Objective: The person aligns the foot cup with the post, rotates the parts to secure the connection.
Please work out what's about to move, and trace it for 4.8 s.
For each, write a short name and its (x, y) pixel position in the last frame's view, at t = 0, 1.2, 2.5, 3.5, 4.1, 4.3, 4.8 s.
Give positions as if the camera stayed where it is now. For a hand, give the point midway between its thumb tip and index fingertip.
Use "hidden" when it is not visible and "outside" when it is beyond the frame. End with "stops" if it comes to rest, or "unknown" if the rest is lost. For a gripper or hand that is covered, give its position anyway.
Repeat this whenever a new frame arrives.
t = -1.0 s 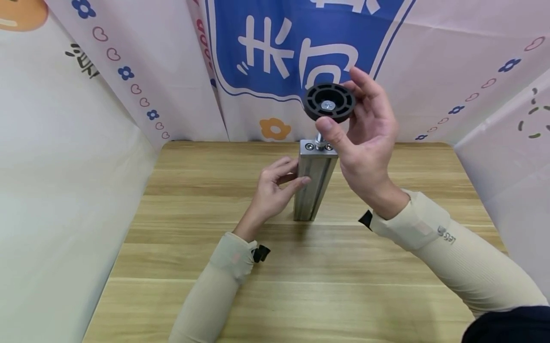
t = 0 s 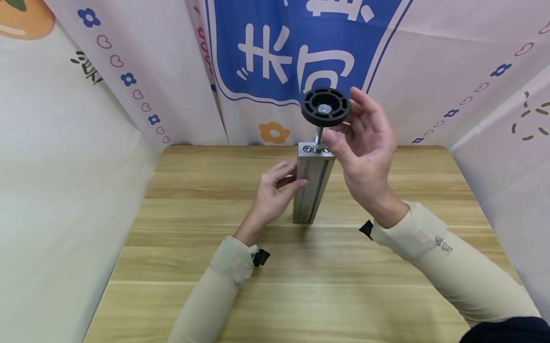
left hand: (298, 171) (296, 176) (290, 194) (292, 196) stops
right hand: (331, 110) (326, 143) (321, 149) stops

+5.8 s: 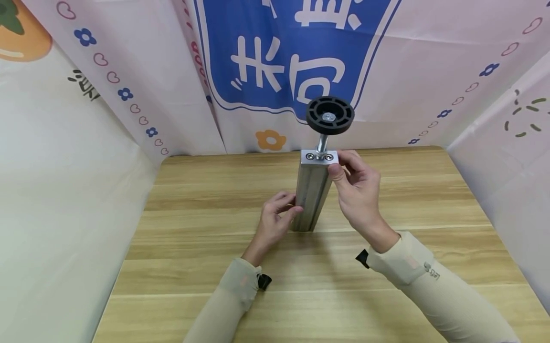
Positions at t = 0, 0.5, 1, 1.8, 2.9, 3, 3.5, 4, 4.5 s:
aluminum post with black foot cup: (315, 186) (318, 185) (322, 185) (326, 186) (331, 191) (331, 192) (331, 195) (330, 198) (328, 203)
right hand: (321, 161) (326, 160) (333, 160) (345, 160) (356, 168) (357, 169) (359, 176) (359, 182) (358, 187)

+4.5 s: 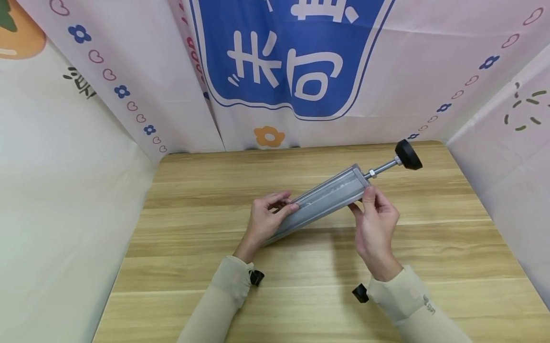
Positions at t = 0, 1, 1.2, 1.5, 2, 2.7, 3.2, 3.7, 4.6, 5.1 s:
aluminum post with black foot cup: (327, 199) (322, 206) (321, 208) (319, 209) (317, 212) (314, 215) stops
right hand: (356, 183) (351, 196) (349, 199) (347, 202) (345, 207) (343, 213) (340, 216) (338, 218) stops

